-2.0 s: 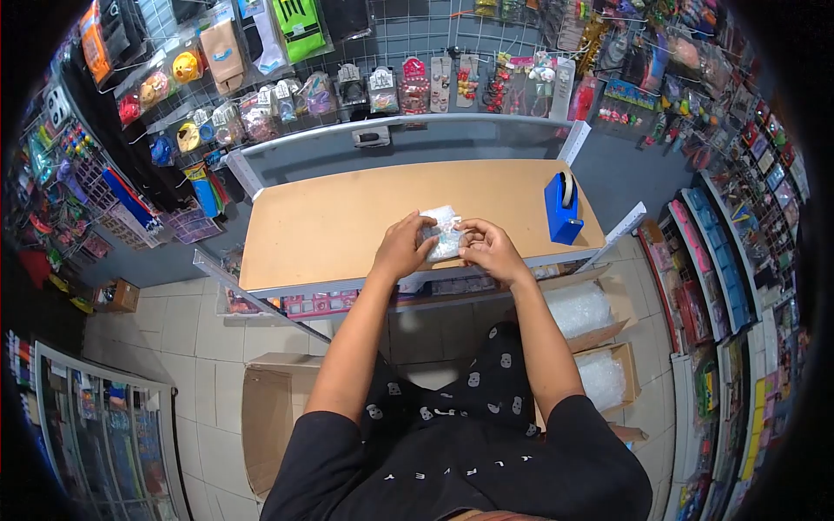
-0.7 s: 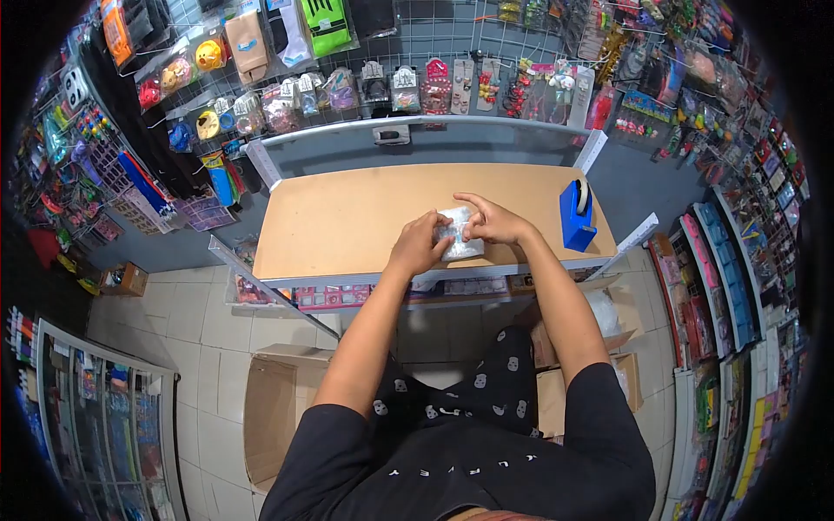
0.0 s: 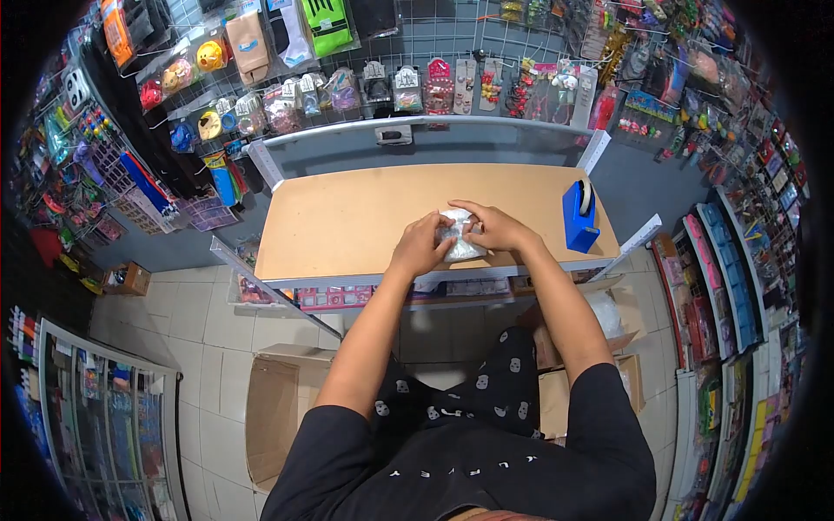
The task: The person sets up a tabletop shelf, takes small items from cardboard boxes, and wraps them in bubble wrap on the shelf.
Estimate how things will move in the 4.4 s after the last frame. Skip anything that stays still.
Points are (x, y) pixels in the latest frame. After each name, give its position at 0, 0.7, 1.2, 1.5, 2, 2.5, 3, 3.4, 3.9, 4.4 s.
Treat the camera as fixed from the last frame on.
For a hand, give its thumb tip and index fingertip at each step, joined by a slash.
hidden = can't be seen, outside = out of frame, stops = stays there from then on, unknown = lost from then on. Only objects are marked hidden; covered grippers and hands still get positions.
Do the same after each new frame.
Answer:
left hand: (454, 240)/(446, 224) (453, 240)/(446, 223) (455, 241)/(446, 223) (453, 240)/(443, 222) (455, 239)/(441, 208) (451, 238)/(446, 213) (451, 242)/(455, 219) (451, 238)/(455, 222) (422, 217)/(438, 212) (443, 223)/(446, 216)
right hand: (470, 239)/(451, 204) (463, 224)/(452, 204) (460, 221)/(452, 203) (457, 221)/(454, 202) (456, 217)/(459, 201) (465, 216)/(463, 199) (453, 258)/(466, 223) (456, 275)/(461, 241) (490, 224)/(478, 226) (487, 215)/(479, 218)

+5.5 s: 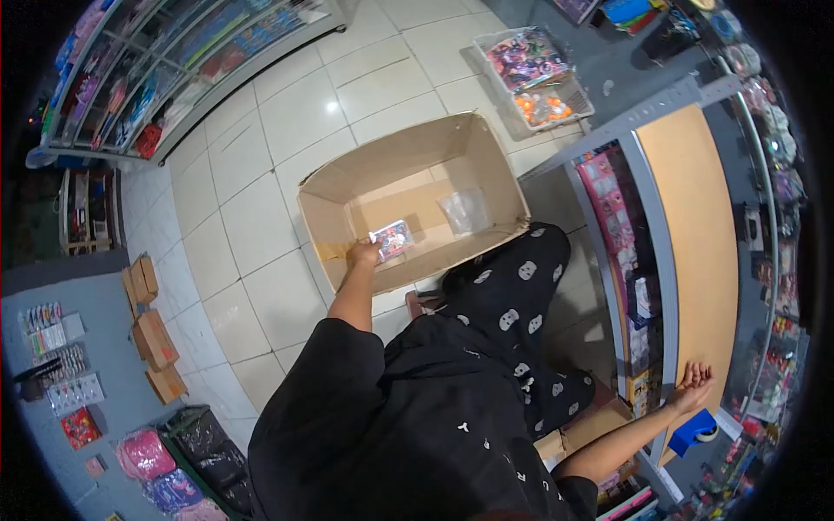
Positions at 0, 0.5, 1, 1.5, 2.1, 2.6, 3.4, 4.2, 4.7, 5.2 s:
small bubble-wrapped colorful packet: (390, 240) (378, 258) (386, 251) (385, 255) hidden hidden hidden hidden hidden hidden
left hand: (382, 238)/(380, 241) (373, 257)/(367, 259) (374, 264)/(369, 264) (448, 230)/(449, 221) (684, 298)/(697, 288) (701, 321)/(714, 296) stops
right hand: (713, 380)/(709, 365) (716, 373)/(709, 361) (715, 370)/(707, 361) (710, 367)/(703, 367) (697, 358)/(695, 361) (700, 359)/(706, 353) (659, 399)/(666, 396) (598, 421)/(603, 436) (606, 451)/(599, 448) (612, 498)/(606, 490)

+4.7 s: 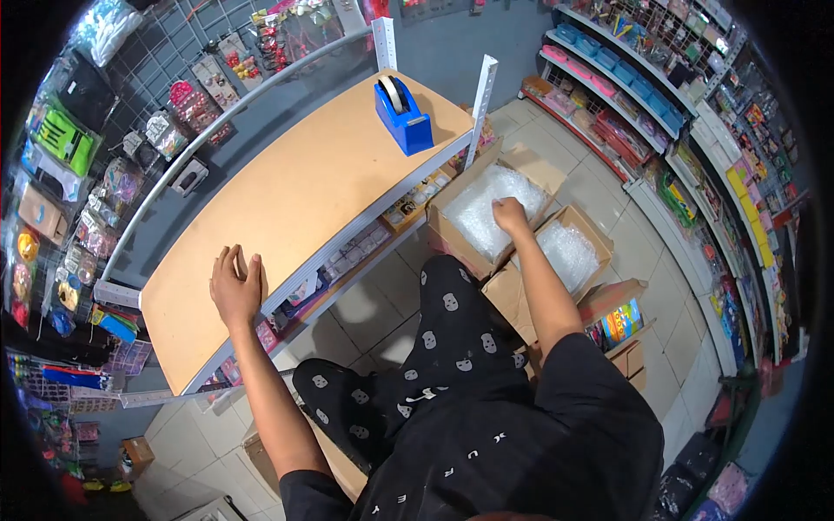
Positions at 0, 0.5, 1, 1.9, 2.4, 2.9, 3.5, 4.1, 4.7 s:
clear bubble wrap sheet: (493, 206) (505, 189) (547, 164) (295, 191) (268, 223) (277, 218) stops
right hand: (492, 201)/(496, 207) (542, 160)/(537, 173) (572, 138)/(565, 146) (296, 249)/(285, 221) (282, 228)/(276, 201) (305, 208)/(300, 178) (313, 203)/(316, 179) (426, 315)/(423, 299) (533, 358)/(536, 357)

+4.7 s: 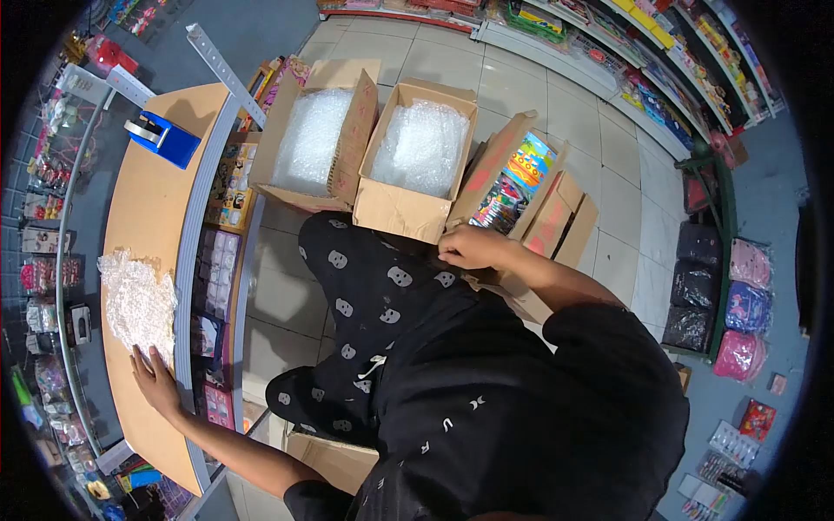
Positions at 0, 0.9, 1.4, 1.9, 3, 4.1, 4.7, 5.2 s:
right hand: (441, 260)/(445, 256) (526, 250)/(527, 246) (526, 220)/(520, 208) (520, 217)/(522, 206) (532, 207)/(532, 200) (507, 214)/(526, 202) (524, 223)/(527, 212) (488, 214)/(485, 193)

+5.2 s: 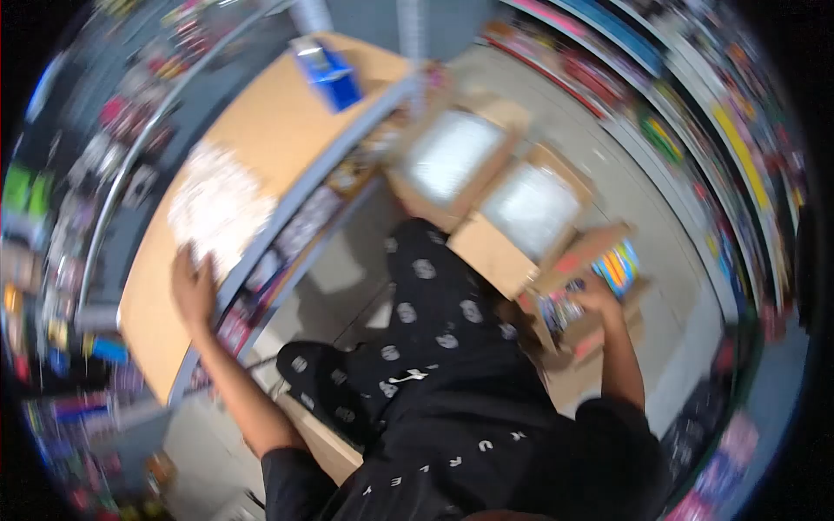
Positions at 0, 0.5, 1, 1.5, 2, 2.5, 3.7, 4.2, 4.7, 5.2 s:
small round silver item: hidden (430, 307) (249, 145) (248, 149) (250, 172) (250, 172) (248, 171) (211, 189) (204, 225) (207, 220)
small round silver item: hidden (408, 310) (240, 142) (252, 135) stops
right hand: (566, 296)/(570, 276) (424, 333)/(418, 312) (240, 164)/(242, 138) (245, 160)/(250, 130) (231, 493)/(195, 477) outside (241, 188)/(241, 167) (205, 187)/(202, 180) (215, 229)/(201, 215) (214, 225)/(209, 204)

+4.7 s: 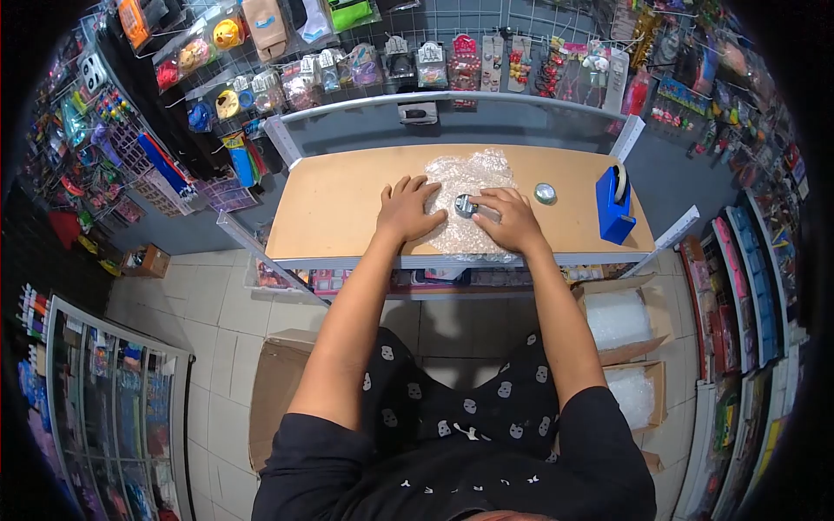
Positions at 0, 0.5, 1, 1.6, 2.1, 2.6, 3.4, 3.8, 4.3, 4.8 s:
left hand: (444, 216)/(436, 185) (444, 216)/(436, 185) (404, 200)/(393, 185) (406, 208)/(404, 199) (247, 249)/(226, 237) (259, 239)/(244, 227) (259, 232)/(244, 220) stops
right hand: (478, 219)/(476, 198) (476, 214)/(483, 197) (497, 198)/(504, 195) (506, 193)/(510, 195) (680, 223)/(698, 228) (667, 223)/(676, 214) (671, 230)/(679, 221) stops

